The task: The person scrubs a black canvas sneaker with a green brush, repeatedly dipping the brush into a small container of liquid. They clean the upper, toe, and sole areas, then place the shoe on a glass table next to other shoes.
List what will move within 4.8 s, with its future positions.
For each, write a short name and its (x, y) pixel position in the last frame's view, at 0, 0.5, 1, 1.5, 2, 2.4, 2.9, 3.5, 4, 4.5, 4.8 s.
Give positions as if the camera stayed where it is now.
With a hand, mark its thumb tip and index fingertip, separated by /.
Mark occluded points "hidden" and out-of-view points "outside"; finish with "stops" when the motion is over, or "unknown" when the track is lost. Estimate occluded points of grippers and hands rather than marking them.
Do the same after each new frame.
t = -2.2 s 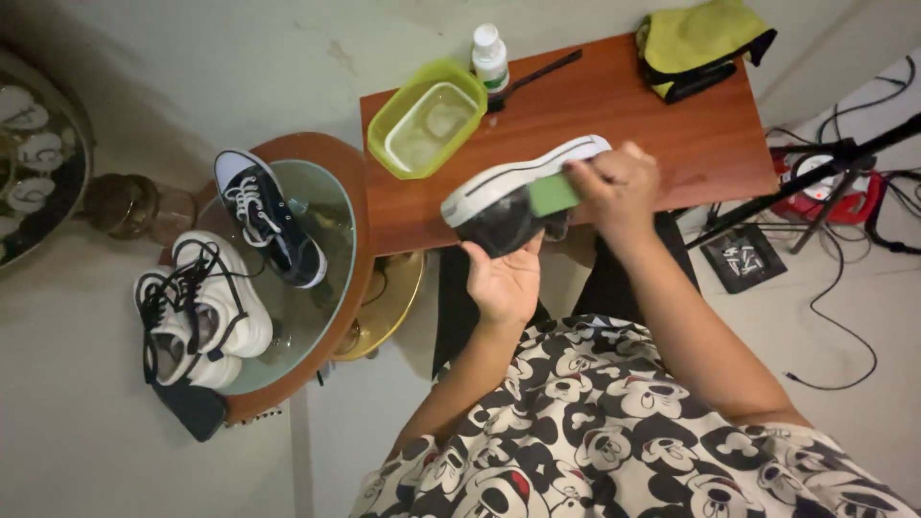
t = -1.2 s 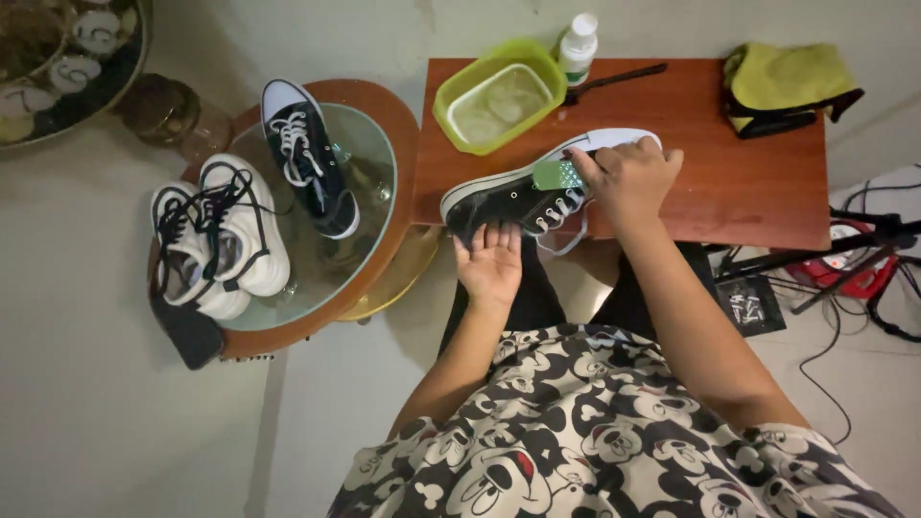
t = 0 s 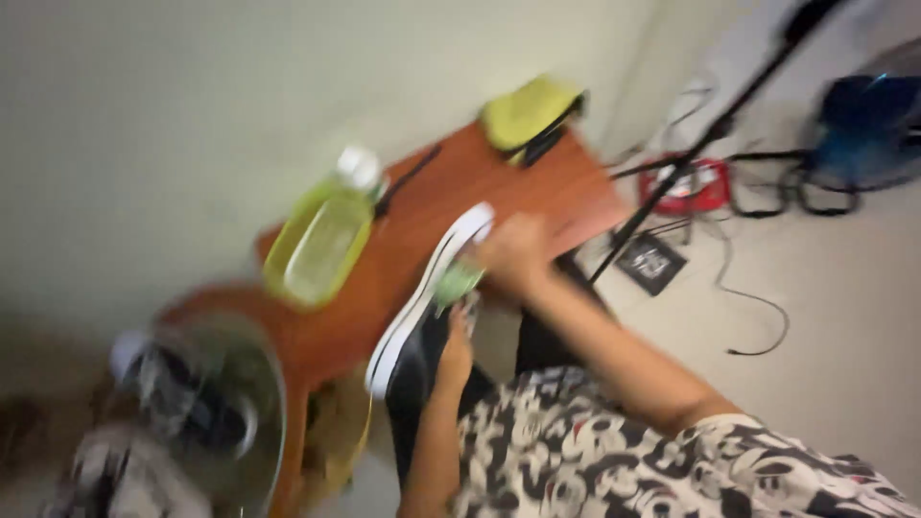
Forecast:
black canvas sneaker: (426, 309) (429, 296) (451, 294) (454, 289) (450, 293) (444, 291) (427, 304) (383, 300) (452, 295) (398, 321) (405, 313)
green scrub brush: (460, 281) (494, 225) (501, 221) (492, 221) (498, 217) (496, 225) (575, 158) (532, 194) (474, 230) (451, 275) (460, 261)
left hand: (459, 324)/(463, 304) (442, 333)/(446, 304) (473, 320)/(478, 299) (481, 315)/(485, 295) (481, 316)/(479, 300) (466, 314)/(465, 299) (435, 316)/(433, 301) (395, 341)/(379, 318) (479, 308)/(483, 291) (435, 330)/(446, 332) (443, 328)/(453, 325)
right hand: (473, 242)/(495, 256) (488, 213)/(520, 227) (511, 211)/(527, 228) (485, 222)/(508, 241) (511, 201)/(519, 211) (510, 196)/(532, 216) (591, 148)/(603, 181) (550, 178)/(565, 211) (486, 231)/(511, 239) (450, 278)/(469, 270) (465, 267)/(481, 263)

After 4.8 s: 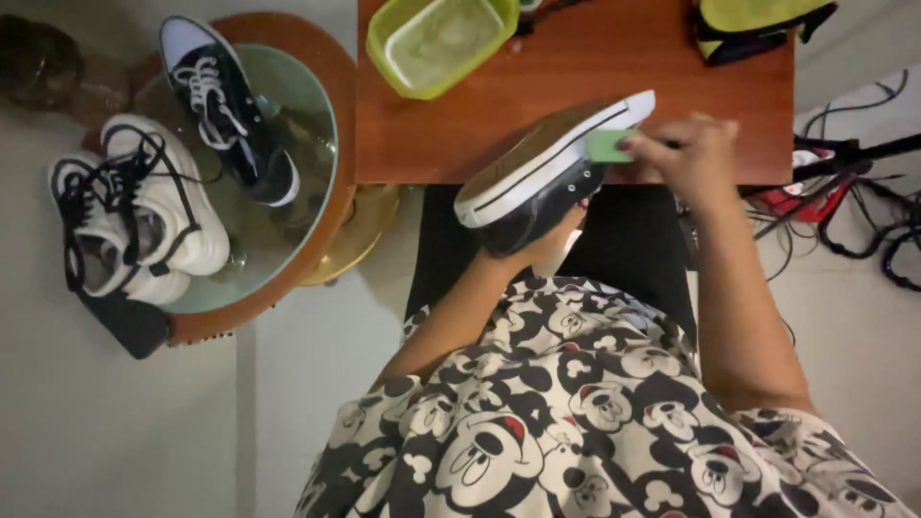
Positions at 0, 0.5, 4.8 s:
black canvas sneaker: (550, 173) (553, 168) (298, 69)
green scrub brush: (612, 145) (589, 162) (825, 130)
black canvas sneaker: (230, 112) (230, 112) (215, 89)
left hand: (586, 211)/(594, 213) (587, 205)/(596, 196) (189, 82)/(192, 69)
right hand: (614, 155)/(632, 159) (611, 158)/(649, 140) (841, 125)/(826, 110)

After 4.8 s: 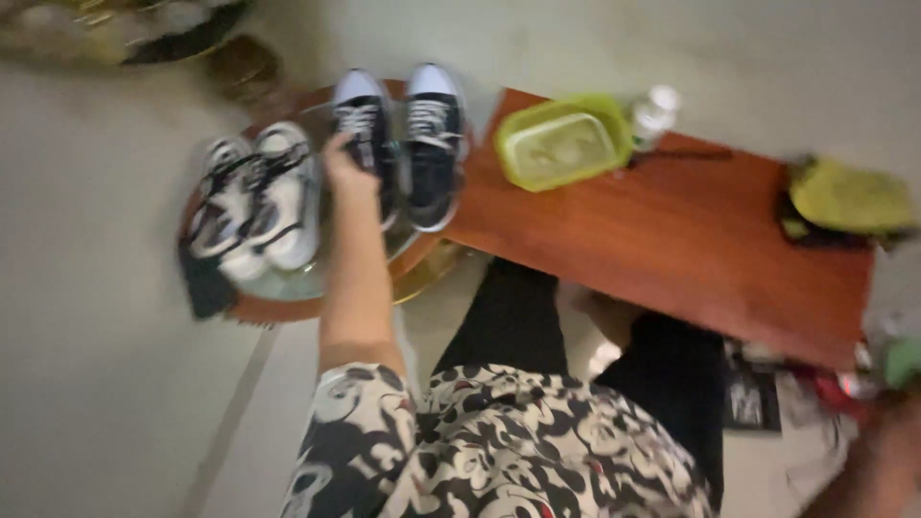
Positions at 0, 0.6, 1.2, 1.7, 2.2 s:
green scrub brush: (901, 363) outside (836, 170) (782, 308) (541, 231)
black canvas sneaker: (364, 141) (343, 136) (288, 121) (362, 152) (290, 187)
yellow cloth with black trim: (848, 201) (848, 201) (839, 217) (807, 319) (599, 239)
left hand: (348, 130)/(354, 121) (309, 134)/(328, 114) (277, 174)/(285, 180) (252, 186)/(282, 139) (245, 296)/(200, 288)
right hand: (918, 364)/(904, 344) outside (866, 160)/(863, 199) (824, 284)/(795, 288) (566, 234)/(575, 228)

